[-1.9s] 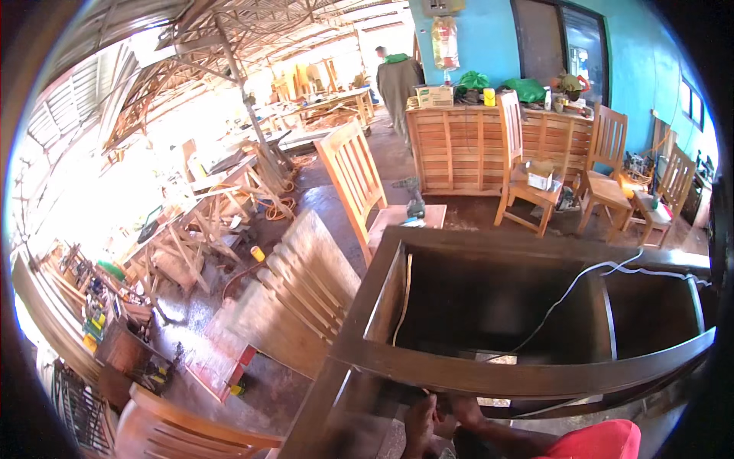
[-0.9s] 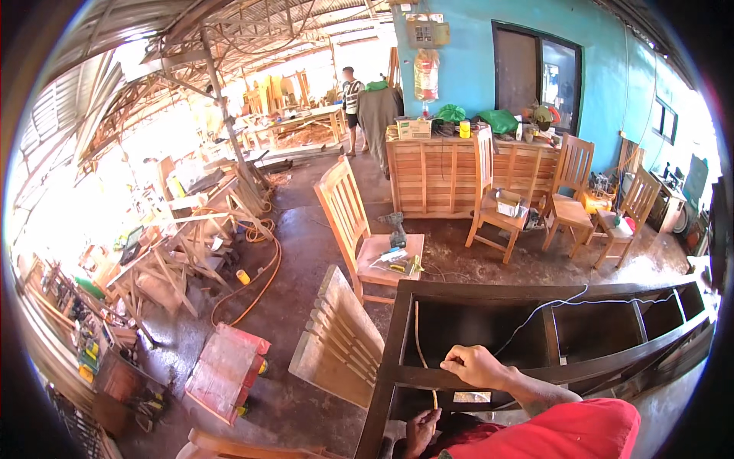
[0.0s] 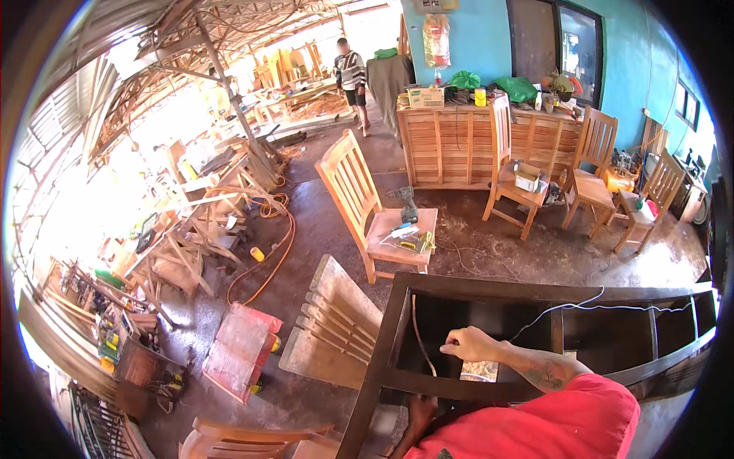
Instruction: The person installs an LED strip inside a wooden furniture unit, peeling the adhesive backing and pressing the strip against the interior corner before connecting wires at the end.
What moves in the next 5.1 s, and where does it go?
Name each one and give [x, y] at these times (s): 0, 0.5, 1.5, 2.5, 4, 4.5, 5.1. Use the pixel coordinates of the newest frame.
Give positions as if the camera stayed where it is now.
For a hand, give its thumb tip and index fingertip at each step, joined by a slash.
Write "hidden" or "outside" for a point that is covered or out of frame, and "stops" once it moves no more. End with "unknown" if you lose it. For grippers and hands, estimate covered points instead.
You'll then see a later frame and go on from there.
white and yellow LED strip: [421, 342] [414, 344] [415, 337] [408, 328] [415, 282] [413, 279] [410, 256]
left hand: [435, 390]/[432, 390] [431, 394]/[433, 397] [416, 387]/[416, 389] [420, 372]/[420, 369] [439, 326]/[417, 323] stops
right hand: [442, 349]/[450, 346] [428, 307]/[425, 294] [435, 447]/[445, 449] [428, 374]/[427, 371] [420, 319]/[426, 316] [422, 317]/[423, 313] [420, 304]/[422, 300]

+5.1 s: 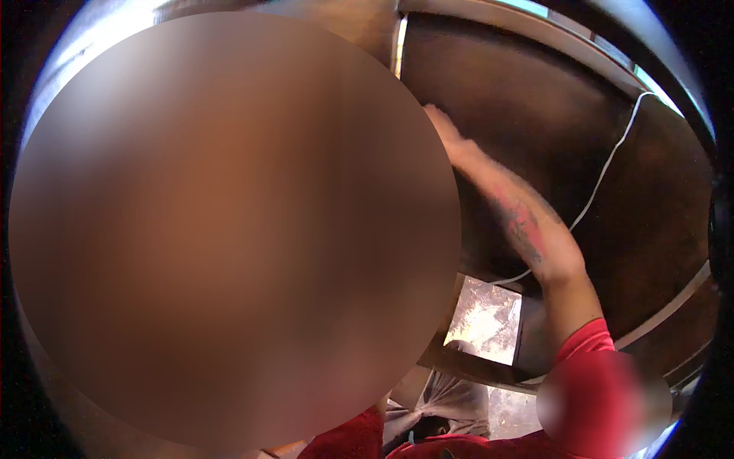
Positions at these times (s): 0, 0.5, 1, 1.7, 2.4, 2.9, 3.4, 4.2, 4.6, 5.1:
white and yellow LED strip: [398, 63] [412, 99] [403, 124] [424, 133] [419, 46] [412, 57] [413, 55] [415, 131] [399, 50] [379, 122]
left hand: [421, 237]/[390, 221] [428, 235]/[395, 219] [424, 235]/[392, 221] [405, 224]/[394, 216] [404, 220]/[401, 219] [397, 230]/[396, 231] [398, 233]/[396, 229] [412, 229]/[401, 230] [397, 234]/[391, 235] [406, 228]/[403, 221]
right hand: [401, 135]/[406, 132] [415, 97]/[422, 96] [404, 60]/[410, 61] [417, 63]/[421, 64] [409, 63]/[413, 63] [405, 72]/[409, 70] [404, 78]/[411, 66] [402, 210]/[405, 210] [395, 227]/[389, 218] [380, 238]/[384, 220]

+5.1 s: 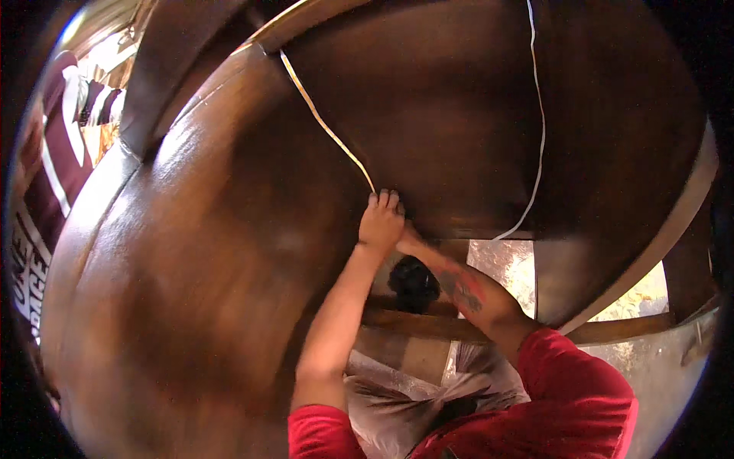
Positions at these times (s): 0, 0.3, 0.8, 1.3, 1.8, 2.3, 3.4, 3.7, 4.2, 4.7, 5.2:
white and yellow LED strip: [329, 132] [336, 128] [332, 129] [331, 134] [329, 135] [330, 145] [331, 150] [331, 154] [356, 180] [321, 130] [385, 152]
left hand: [393, 216]/[390, 209] [368, 200]/[375, 182] [347, 176]/[354, 152] [352, 189]/[356, 164] [354, 197]/[359, 170] [313, 138]/[307, 101] [290, 102]/[272, 69] [304, 118]/[269, 74] [340, 157]/[322, 129] [371, 281]/[368, 271] [382, 256]/[383, 247]
right hand: [380, 231]/[380, 212] [389, 230]/[389, 208] [383, 234]/[388, 208] [376, 237]/[384, 211] [371, 241]/[381, 210] [376, 246]/[383, 217] [376, 243]/[383, 214] [378, 246]/[381, 216] [381, 229]/[382, 217] [379, 220]/[380, 215] [374, 235]/[375, 237]

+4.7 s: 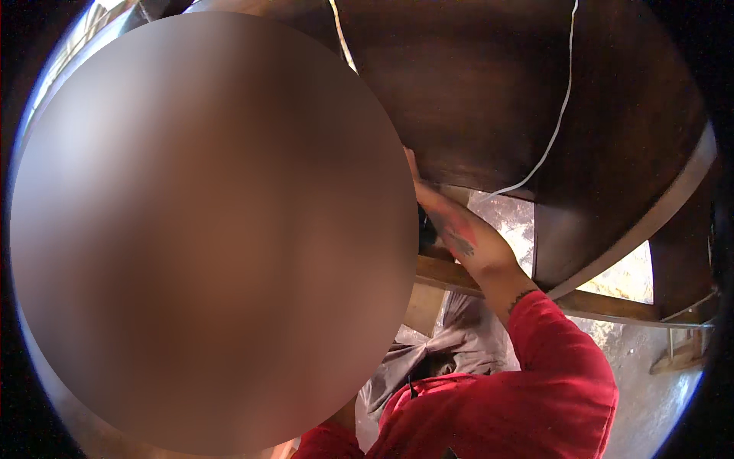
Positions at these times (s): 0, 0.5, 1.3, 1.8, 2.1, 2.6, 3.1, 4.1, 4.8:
white and yellow LED strip: [345, 48] [412, 70] [385, 67] [357, 63] [320, 68] [329, 69] [337, 70] [334, 81] [330, 82]
left hand: [367, 202]/[364, 193] [388, 172]/[388, 165] [353, 171]/[357, 158] [353, 169]/[345, 154] [368, 159]/[362, 150] [337, 149]/[334, 140] [346, 151]/[345, 149] [362, 151]/[358, 150] [361, 146]/[360, 146]
right hand: [378, 151]/[380, 147] [385, 146]/[384, 151] [369, 142]/[368, 143] [365, 146]/[370, 148] [362, 149]/[366, 152] [362, 149]/[349, 139] [369, 157]/[360, 149] [383, 166]/[379, 153] [380, 163]/[376, 147]

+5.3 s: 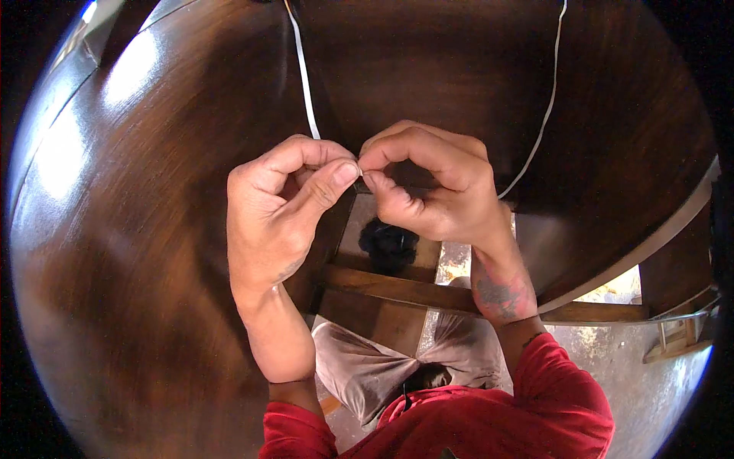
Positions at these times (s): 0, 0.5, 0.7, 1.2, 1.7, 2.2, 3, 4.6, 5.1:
white and yellow LED strip: [306, 92] [296, 91] [298, 90] [296, 88] [295, 90] [294, 89] [300, 74] [311, 86] [302, 92]
left hand: [354, 165]/[350, 163] [352, 164]/[346, 161] [351, 165]/[347, 163] [349, 169]/[346, 164] [349, 169]/[343, 166] [355, 161]/[353, 158] [333, 162]/[332, 144] [340, 184]/[349, 177] [337, 188]/[356, 181]
right hand: [375, 180]/[370, 168] [372, 181]/[368, 165] [372, 181]/[368, 165] [372, 181]/[366, 169] [373, 177]/[365, 166] [375, 173]/[375, 157] [361, 162]/[348, 164] [372, 176]/[361, 183] [372, 179]/[367, 188]

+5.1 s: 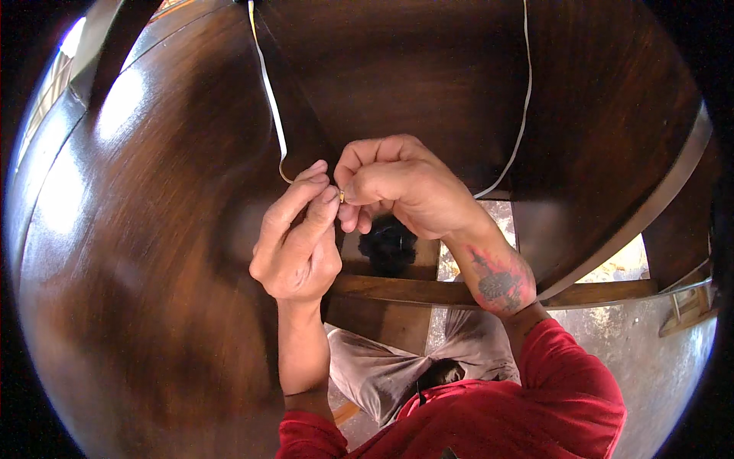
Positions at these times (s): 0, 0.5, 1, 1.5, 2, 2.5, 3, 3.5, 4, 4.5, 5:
white and yellow LED strip: [275, 115] [310, 103] [301, 109] [281, 117] [294, 105] [286, 110] [308, 105] [312, 113] [318, 109] [310, 98] [286, 100]
left hand: [320, 200]/[335, 191] [338, 204]/[333, 184] [325, 210]/[320, 190] [343, 213]/[342, 187] [338, 214]/[337, 190] [339, 212]/[336, 189] [355, 210]/[352, 188] [343, 209]/[332, 191] [336, 206]/[321, 186] [339, 198]/[320, 176] [344, 185]/[331, 162]
right hand: [349, 187]/[346, 196] [351, 184]/[349, 190] [345, 194]/[336, 204] [357, 189]/[354, 193] [354, 184]/[351, 199] [355, 191]/[347, 195] [358, 186]/[363, 197] [349, 206]/[358, 202] [355, 203]/[360, 199] [347, 199]/[366, 190] [366, 179]/[367, 181]

